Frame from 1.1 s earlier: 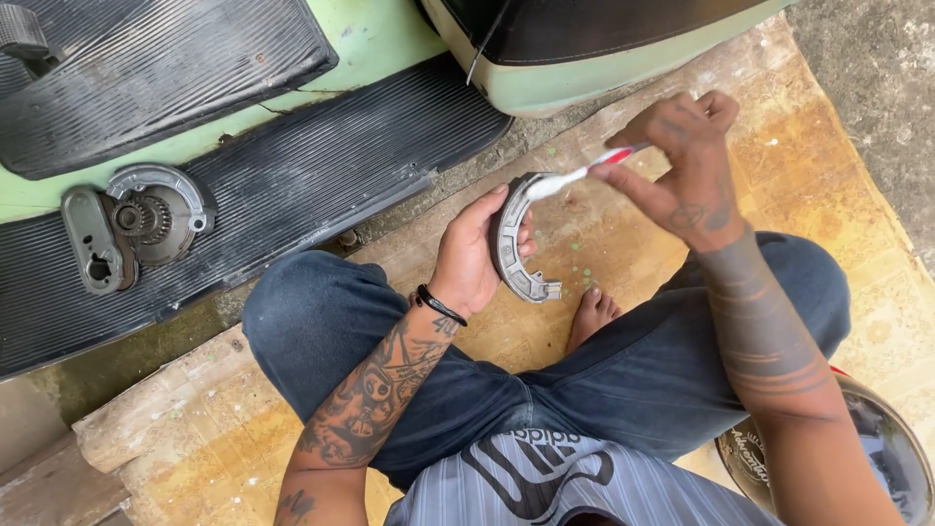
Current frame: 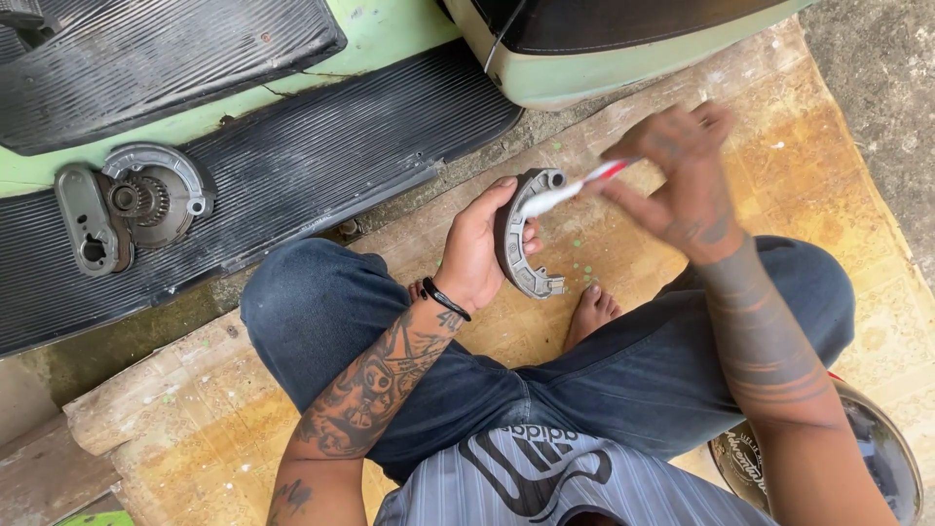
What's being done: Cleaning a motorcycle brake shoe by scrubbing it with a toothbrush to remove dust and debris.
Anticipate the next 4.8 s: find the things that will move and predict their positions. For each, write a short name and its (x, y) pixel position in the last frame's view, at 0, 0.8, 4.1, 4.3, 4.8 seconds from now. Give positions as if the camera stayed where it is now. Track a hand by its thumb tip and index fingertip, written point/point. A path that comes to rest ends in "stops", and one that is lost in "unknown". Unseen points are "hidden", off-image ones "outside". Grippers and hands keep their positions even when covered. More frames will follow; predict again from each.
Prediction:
curved silver brake shoe: (513, 241) (513, 255) (579, 311) (583, 309) (578, 319)
red and white toothbrush: (581, 183) (563, 217) (643, 240) (686, 221) (664, 305)
left hand: (506, 187)/(531, 188) (510, 197)/(530, 194) (579, 250)/(603, 274) (587, 251)/(619, 269) (580, 273)/(613, 281)
right hand: (577, 196)/(602, 172) (567, 220)/(580, 194) (673, 242)/(678, 230) (707, 230)/(685, 221) (684, 301)/(685, 269)

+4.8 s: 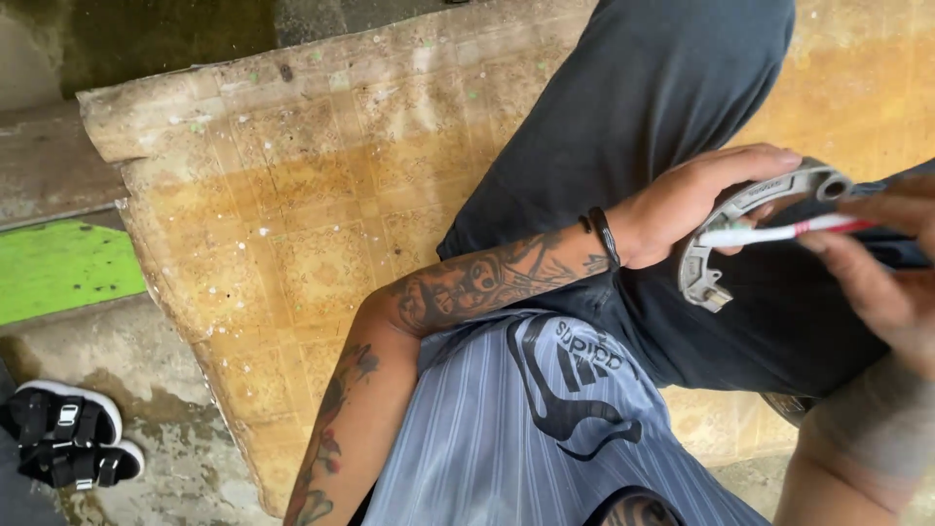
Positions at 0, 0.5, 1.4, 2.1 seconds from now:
curved silver brake shoe: (730, 212) (657, 240) (601, 201) (638, 160)
red and white toothbrush: (792, 229) (762, 233) (670, 216) (729, 158)
left hand: (775, 155)/(804, 179) (708, 187)/(723, 210) (638, 157)/(643, 179) (669, 120)/(664, 143)
right hand: (822, 231)/(845, 195) (752, 233)/(802, 229) (677, 217)/(700, 211) (724, 169)/(734, 164)

